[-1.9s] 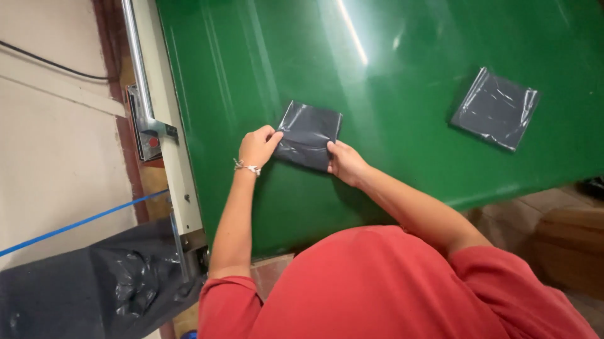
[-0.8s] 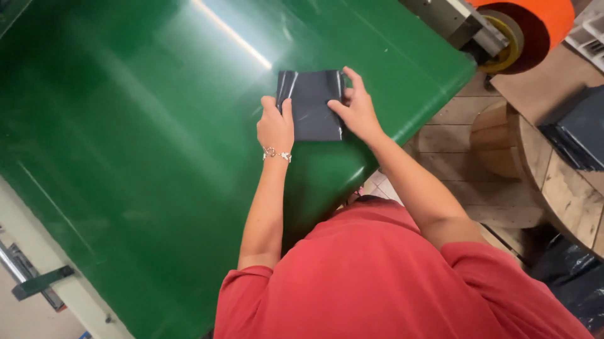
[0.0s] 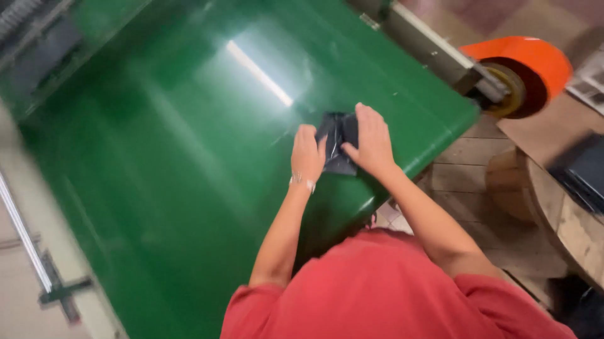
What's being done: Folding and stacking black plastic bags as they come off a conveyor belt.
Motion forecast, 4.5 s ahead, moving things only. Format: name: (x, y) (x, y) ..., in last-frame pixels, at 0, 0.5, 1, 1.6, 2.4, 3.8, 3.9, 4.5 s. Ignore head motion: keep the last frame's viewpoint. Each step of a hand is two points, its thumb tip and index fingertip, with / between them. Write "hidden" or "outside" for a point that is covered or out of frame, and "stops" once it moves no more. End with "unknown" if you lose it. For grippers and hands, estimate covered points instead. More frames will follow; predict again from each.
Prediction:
black plastic bag: (338, 143) (411, 218) (553, 214) (603, 170) (592, 171) outside stops
black plastic bag: hidden hidden hidden hidden hidden (250, 89) (250, 89) (315, 145)
left hand: (324, 137)/(315, 133) (408, 216)/(408, 209) (549, 202)/(537, 193) (593, 150)/(586, 146) outside/(590, 136) (364, 248)/(350, 231) (352, 251)/(339, 234) (350, 241)/(347, 216)
right hand: (345, 147)/(358, 106) (429, 225)/(427, 206) (602, 228)/outside outside outside (377, 220)/(377, 197) (373, 207)/(376, 186) (406, 152)/(432, 130)

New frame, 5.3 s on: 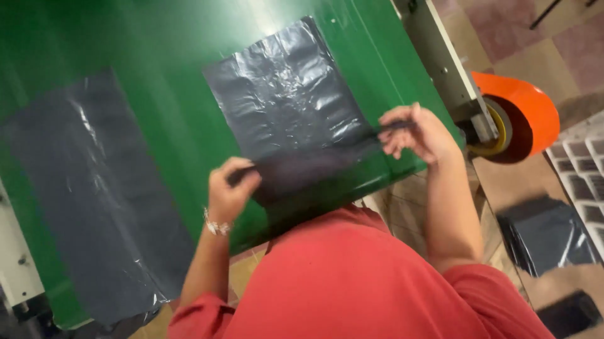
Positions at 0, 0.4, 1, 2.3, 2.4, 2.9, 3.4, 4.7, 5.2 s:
black plastic bag: (293, 122) (290, 89) (291, 94) (297, 119) (297, 122) (301, 121) (322, 123) stops
black plastic bag: (99, 198) (99, 198) (99, 198) (99, 198) (99, 198) (99, 198) (99, 198) (114, 200) (104, 160)
left hand: (259, 173)/(252, 168) (218, 66)/(214, 75) (257, 88)/(254, 85) (309, 134)/(292, 106) (307, 142)/(280, 112) (280, 170)/(274, 168) (295, 120)/(294, 121) (112, 320)/(95, 304) outside
right hand: (416, 106)/(383, 122) (317, 16)/(317, 47) (299, 39)/(300, 27) (272, 131)/(272, 98) (281, 132)/(283, 95) (299, 174)/(281, 144) (343, 143)/(334, 137) (173, 286)/(158, 279) (111, 161)/(109, 158)

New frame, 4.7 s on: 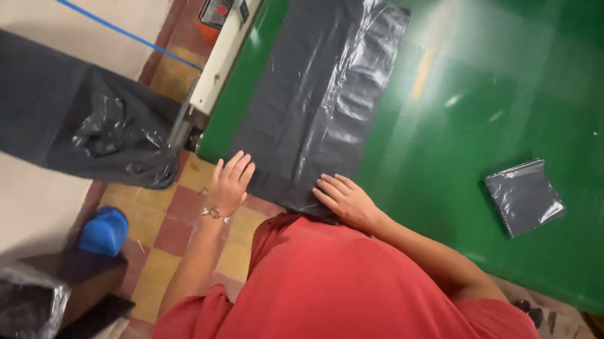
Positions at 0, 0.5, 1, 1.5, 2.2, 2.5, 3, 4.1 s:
black plastic bag: (321, 104) (331, 71) (338, 69) (335, 65) (320, 79) (321, 84) (314, 82) (335, 105)
left hand: (239, 184)/(254, 164) (277, 31)/(272, 20) outside (331, 16)/(336, 22) (288, 39)/(277, 12) (334, 83)/(334, 47) (285, 88)/(283, 71) (333, 80)/(325, 70)
right hand: (321, 207)/(315, 191) (381, 83)/(386, 80) (397, 22)/(409, 15) (387, 22)/(394, 12) (351, 93)/(356, 83) (321, 72)/(344, 46) (353, 88)/(370, 56) (353, 111)/(349, 107)

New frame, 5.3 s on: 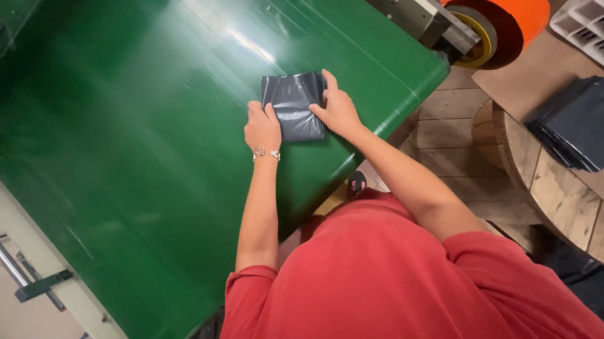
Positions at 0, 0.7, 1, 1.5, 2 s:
black plastic bag: (293, 106) (312, 109) (377, 133) (577, 146) (600, 126)
left hand: (269, 105)/(262, 109) (292, 107)/(281, 104) (370, 131)/(362, 120) (542, 104)/(530, 102) (566, 105)/(561, 100)
right hand: (310, 109)/(324, 72) (320, 122)/(337, 79) (383, 132)/(408, 89) outside outside

